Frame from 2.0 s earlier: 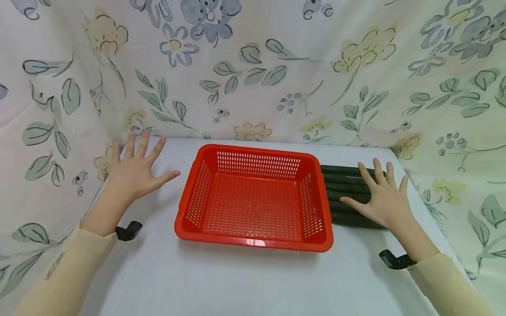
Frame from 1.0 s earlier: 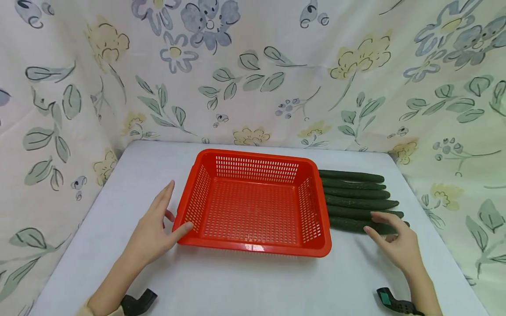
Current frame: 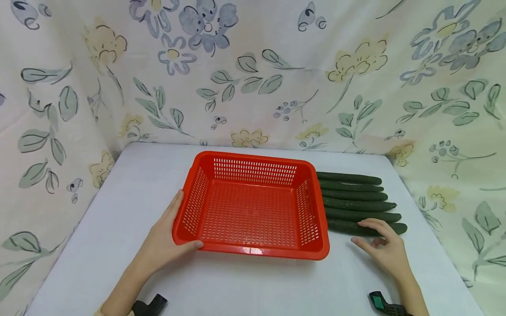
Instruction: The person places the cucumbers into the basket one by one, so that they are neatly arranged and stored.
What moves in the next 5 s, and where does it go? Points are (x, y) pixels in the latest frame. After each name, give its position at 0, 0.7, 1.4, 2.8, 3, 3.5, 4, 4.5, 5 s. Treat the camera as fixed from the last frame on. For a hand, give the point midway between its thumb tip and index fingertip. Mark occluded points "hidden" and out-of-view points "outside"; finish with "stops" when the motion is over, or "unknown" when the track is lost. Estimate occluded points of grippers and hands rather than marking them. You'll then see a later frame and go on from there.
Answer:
green cucumber: (356, 228) (359, 229) (360, 230) (368, 230) (372, 224) (372, 212) (368, 200) (357, 191) (337, 182)
right hand: (358, 235) (358, 234) (359, 234) (363, 234) (368, 228) (370, 212) (365, 199) (351, 193) (333, 183)

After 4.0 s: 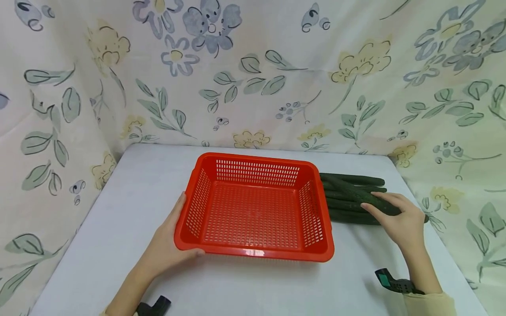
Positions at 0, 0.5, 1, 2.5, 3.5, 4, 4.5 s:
green cucumber: (372, 201) (361, 192) (341, 183) (297, 156) (252, 155) (252, 166) (253, 179)
right hand: (369, 201) (355, 194) (337, 184) (296, 158) (251, 156) (249, 168) (246, 181)

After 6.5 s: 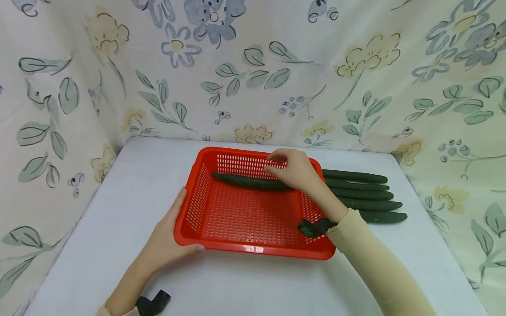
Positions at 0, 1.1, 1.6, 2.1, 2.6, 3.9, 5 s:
right hand: (266, 165) (341, 187) (361, 202) (361, 211) (359, 217) (356, 220) (360, 222)

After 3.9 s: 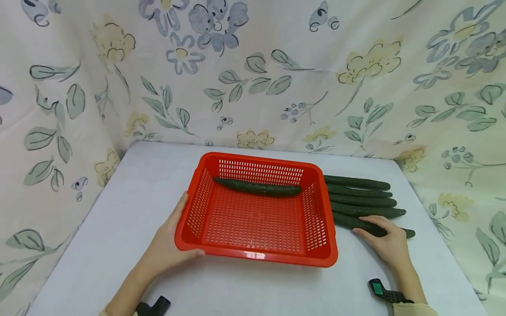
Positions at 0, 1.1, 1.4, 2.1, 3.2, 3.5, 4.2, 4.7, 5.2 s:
green cucumber: (366, 226) (368, 226) (369, 224) (372, 213) (373, 195) (370, 190) (336, 170) (308, 159) (282, 159)
right hand: (358, 227) (362, 228) (366, 225) (371, 213) (369, 191) (367, 188) (333, 169) (306, 159) (278, 160)

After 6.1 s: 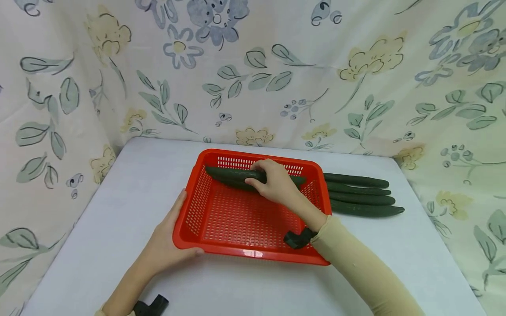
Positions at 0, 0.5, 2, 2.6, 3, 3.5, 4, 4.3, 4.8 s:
green cucumber: (255, 177) (257, 191) (259, 196) stops
right hand: (247, 177) (247, 191) (252, 188) (276, 176) (319, 171) (352, 185) (364, 199) (366, 204) (360, 208)

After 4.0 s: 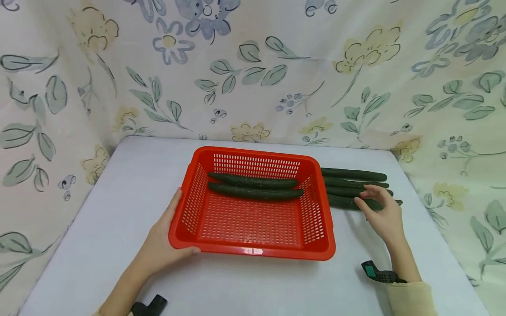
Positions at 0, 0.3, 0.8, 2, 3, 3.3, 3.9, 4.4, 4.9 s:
green cucumber: (354, 204) (354, 204) (360, 203) (363, 209) (367, 209) (371, 207) (372, 195) (367, 182) (349, 170)
right hand: (362, 194) (364, 198) (358, 203) (353, 209) (358, 211) (365, 208) (370, 197) (367, 182) (346, 169)

